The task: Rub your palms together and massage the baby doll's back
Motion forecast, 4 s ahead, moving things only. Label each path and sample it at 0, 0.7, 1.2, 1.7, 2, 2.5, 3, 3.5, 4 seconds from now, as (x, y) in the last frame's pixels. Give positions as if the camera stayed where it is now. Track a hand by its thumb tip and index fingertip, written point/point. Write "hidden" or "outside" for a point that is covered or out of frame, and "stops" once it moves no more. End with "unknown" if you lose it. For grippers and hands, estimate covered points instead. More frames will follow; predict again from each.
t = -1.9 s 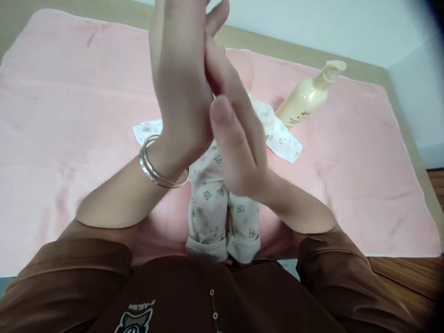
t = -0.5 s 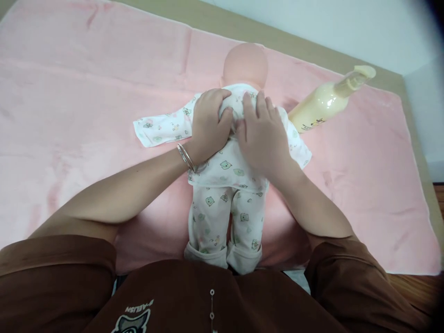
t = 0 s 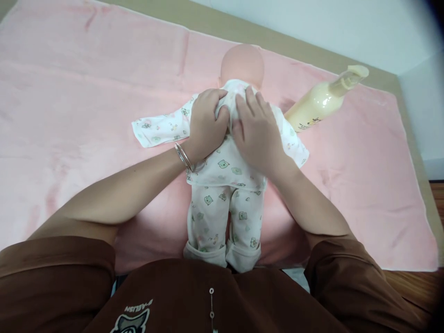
left hand: (227, 109)/(231, 103) (234, 109)/(236, 102) (232, 111)/(236, 104) (232, 110)/(235, 103) (238, 109)/(241, 106) unknown
right hand: (238, 120)/(235, 97) (236, 125)/(244, 99) (231, 127)/(237, 99) (237, 121)/(248, 96) (236, 121)/(240, 93) (238, 121)/(247, 99) (254, 102)/(249, 109) (252, 102)/(250, 115) (250, 108)/(252, 120)

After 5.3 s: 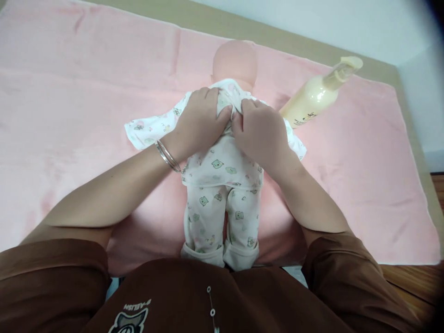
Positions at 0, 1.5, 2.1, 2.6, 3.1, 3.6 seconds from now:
left hand: (233, 107)/(224, 112) (222, 104)/(222, 98) (220, 96)/(221, 99) (217, 102)/(224, 100) (222, 100)/(223, 101) (231, 102)/(228, 97)
right hand: (237, 111)/(238, 121) (240, 104)/(246, 95) (244, 114)/(236, 79) (231, 126)/(228, 87) (229, 121)/(226, 87) (230, 131)/(219, 101)

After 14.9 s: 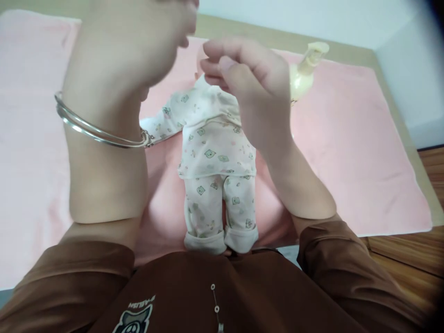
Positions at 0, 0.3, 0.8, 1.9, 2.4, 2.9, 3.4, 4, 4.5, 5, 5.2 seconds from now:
right hand: (230, 62)/(204, 57) (233, 90)/(223, 95) (229, 88)/(231, 95) (218, 119)/(210, 98) (219, 117)/(213, 95) (216, 127)/(212, 102) (225, 117)/(229, 90) (223, 106)/(228, 89) (228, 101)/(227, 95) (223, 114)/(227, 104) (221, 101)/(230, 98)

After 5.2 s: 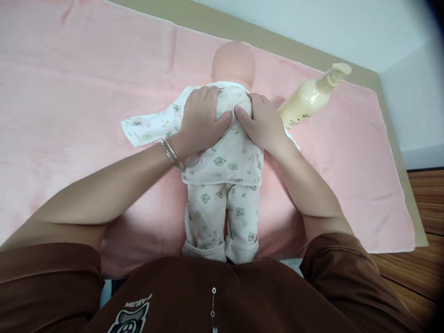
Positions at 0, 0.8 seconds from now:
left hand: (225, 114)/(227, 96) (231, 104)/(220, 98)

